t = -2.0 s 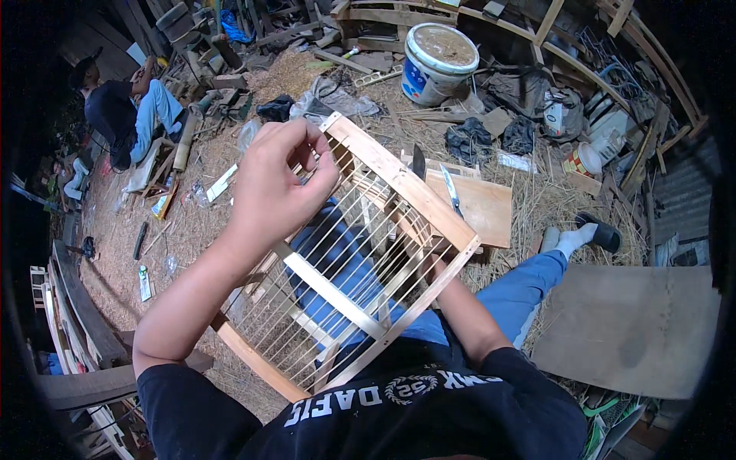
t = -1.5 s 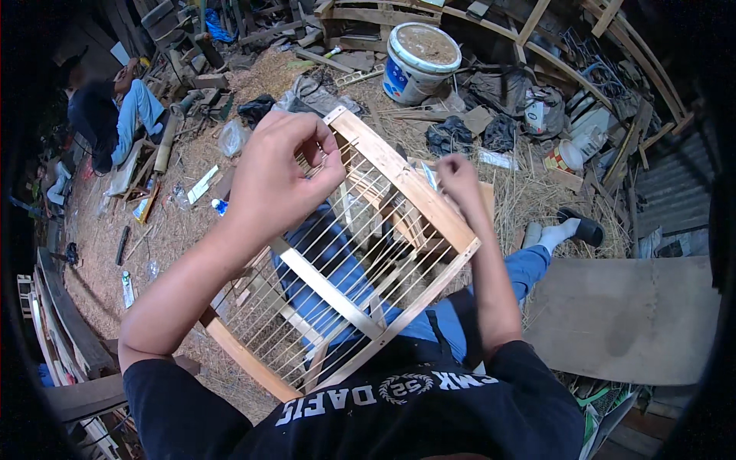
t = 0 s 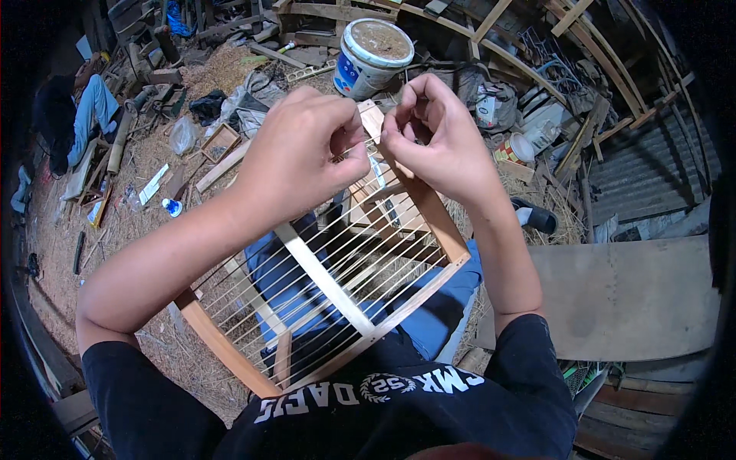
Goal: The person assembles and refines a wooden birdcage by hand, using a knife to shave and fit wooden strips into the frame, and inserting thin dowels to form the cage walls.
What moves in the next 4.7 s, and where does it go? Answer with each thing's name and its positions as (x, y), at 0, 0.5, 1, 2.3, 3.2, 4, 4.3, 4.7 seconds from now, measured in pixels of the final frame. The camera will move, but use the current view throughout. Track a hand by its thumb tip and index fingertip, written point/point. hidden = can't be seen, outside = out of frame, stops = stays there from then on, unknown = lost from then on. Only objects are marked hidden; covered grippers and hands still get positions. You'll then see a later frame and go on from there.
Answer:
wooden birdcage: (324, 259) (327, 264) (328, 264) (326, 261) (326, 257) (302, 234) (314, 224) (331, 222)
left hand: (352, 150)/(341, 140) (359, 156)/(352, 146) (368, 148)/(355, 142) (364, 148)/(354, 141) (349, 145)/(341, 138) (337, 139)/(338, 116) (358, 149)/(365, 117) (378, 134)/(391, 126)
right hand: (385, 133)/(402, 113) (389, 141)/(413, 121) (388, 143)/(409, 129) (395, 150)/(418, 132) (414, 177)/(429, 163) (396, 231)/(426, 187) (402, 247)/(456, 231) (442, 221)/(464, 209)

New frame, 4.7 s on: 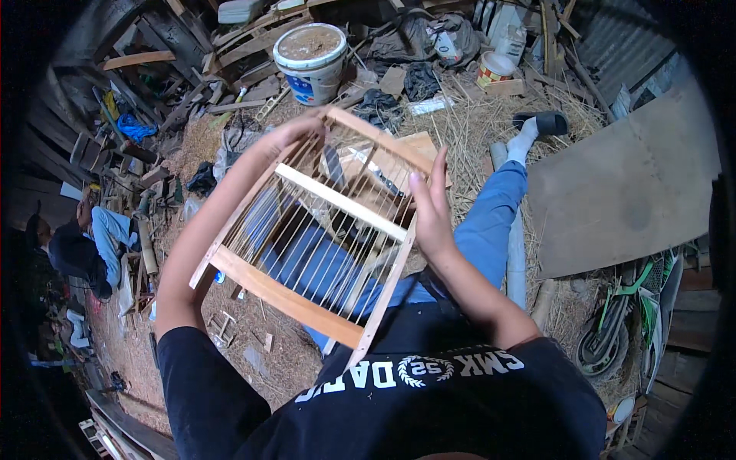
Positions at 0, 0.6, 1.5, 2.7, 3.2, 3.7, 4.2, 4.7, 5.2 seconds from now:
wooden birdcage: (322, 224) (500, 175) (505, 216) (482, 264) (446, 351) (452, 293) (441, 227) (433, 222) (431, 225)
left hand: (325, 128)/(339, 113) (406, 95)/(369, 70) (441, 203)/(417, 197) (408, 215)/(388, 190) (361, 315)/(314, 274) (353, 267)/(325, 236) (324, 205)/(323, 181) (305, 200)/(310, 173) (303, 200)/(312, 172)
right hand: (412, 173)/(441, 150) (543, 39)/(517, 22) (485, 153)/(473, 132) (462, 277)/(442, 248) (431, 383)/(397, 370) (427, 334)/(404, 313) (399, 228)/(366, 200) (362, 199)/(344, 180) (364, 203)/(357, 190)

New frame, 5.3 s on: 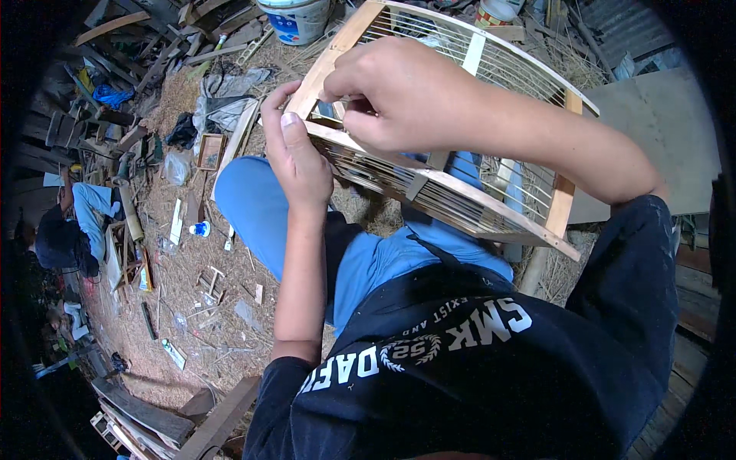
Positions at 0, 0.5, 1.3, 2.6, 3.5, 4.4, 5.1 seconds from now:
wooden birdcage: (438, 137) (437, 137) (436, 135) (434, 132) (436, 124) (439, 121) (452, 120)
left hand: (287, 111)/(297, 85) (287, 113)/(297, 85) (288, 112)/(296, 85) (289, 116)/(296, 89) (292, 114)/(297, 87) (290, 125)/(294, 95) (320, 138)/(324, 122)
right hand: (361, 109)/(350, 97) (366, 108)/(355, 101) (368, 112)/(354, 105) (359, 117)/(364, 108) (374, 107)/(374, 91) (373, 119)/(372, 76) (514, 175)/(520, 165)

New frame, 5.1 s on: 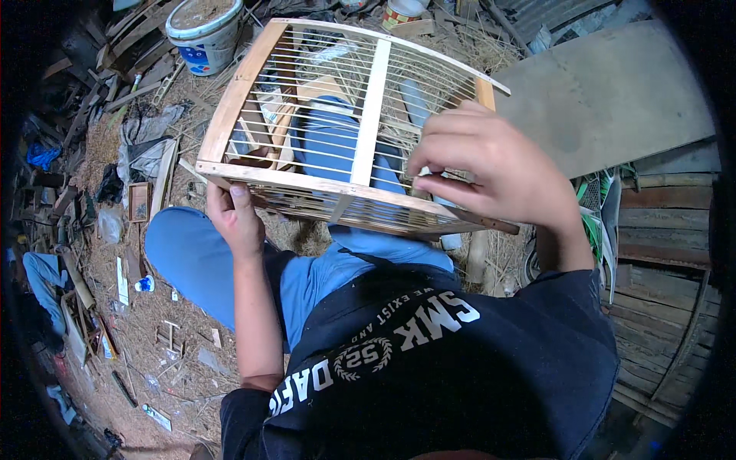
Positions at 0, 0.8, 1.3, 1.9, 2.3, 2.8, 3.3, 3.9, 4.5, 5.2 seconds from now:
wooden birdcage: (357, 138) (351, 136) (353, 135) (359, 129) (369, 130) (370, 139) (364, 135) (355, 134) (362, 140) (357, 143)
left hand: (231, 181)/(234, 161) (234, 179)/(233, 156) (236, 181)/(234, 158) (237, 193)/(251, 164) (244, 194)/(260, 165) (257, 192)/(273, 171) (267, 204)/(278, 179) (266, 212)/(279, 184) (259, 216)/(274, 187) (254, 216)/(268, 188)
right hand: (428, 183)/(433, 171) (403, 172)/(410, 165) (421, 158)/(417, 143) (398, 128)/(426, 68) (371, 102)/(407, 31) (287, 111)/(327, 37) (290, 123)/(326, 37) (328, 157)/(341, 40) (329, 136)/(342, 32) (348, 252)/(305, 152)

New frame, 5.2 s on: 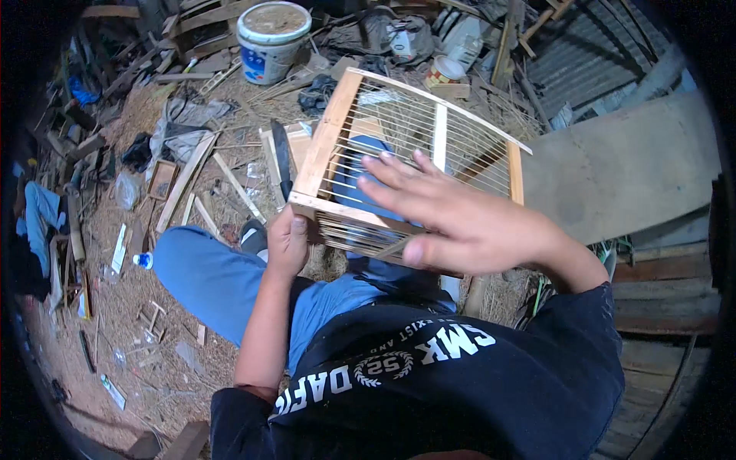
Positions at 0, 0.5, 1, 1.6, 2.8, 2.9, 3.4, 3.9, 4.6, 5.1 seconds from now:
wooden birdcage: (405, 178) (411, 181) (411, 183) (414, 187) (422, 194) (418, 193) (416, 193) (408, 187) outside (298, 36)
left hand: (301, 216)/(314, 197) (292, 217)/(306, 198) (283, 211)/(301, 192) (287, 213)/(301, 193) (313, 221)/(312, 196) (327, 226)/(310, 192) (318, 235)/(308, 211) (306, 225)/(294, 194) (256, 32)/(265, 18) (228, 49)/(234, 40)
right hand: (403, 251)/(379, 169) (450, 200)/(466, 140) (460, 168)/(471, 122) (438, 177)/(466, 129) (439, 183)/(464, 138) (442, 180)/(466, 137) (414, 97)/(407, 76) (349, 70)/(353, 80) outside outside

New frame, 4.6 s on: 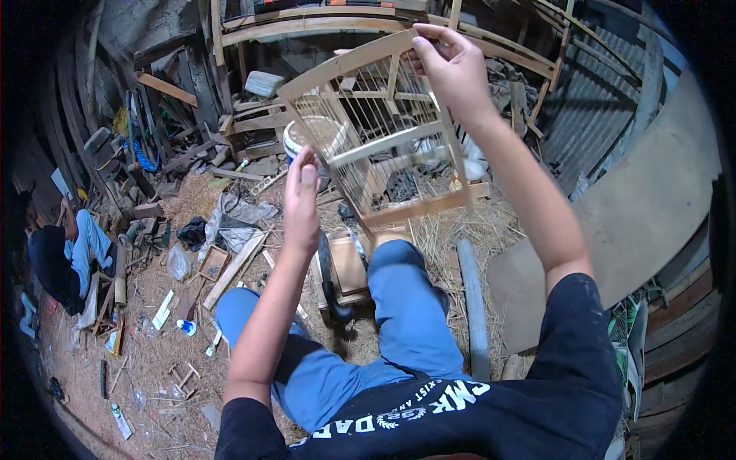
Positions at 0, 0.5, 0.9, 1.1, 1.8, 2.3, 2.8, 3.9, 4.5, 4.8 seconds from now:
wooden birdcage: (379, 132) (330, 165) (330, 166) (340, 167) (346, 190) (309, 209) (329, 205) (351, 184) (345, 165) (344, 168)
left hand: (300, 165)/(305, 149) (278, 168)/(283, 160) (283, 159)/(282, 153) (290, 157)/(288, 149) (260, 175)/(265, 165) (226, 213)/(240, 190) (243, 217)/(255, 191) (300, 211)/(285, 198) (311, 231)/(278, 197) (304, 237)/(273, 210)
right hand: (416, 44)/(413, 34) (366, 101)/(368, 84) (361, 108)/(364, 74) (397, 112)/(398, 78) (428, 177)/(408, 169) (393, 209)/(388, 186) (413, 205)/(404, 182) (410, 193)/(407, 181) (403, 202)/(397, 200) (394, 207)/(394, 193)

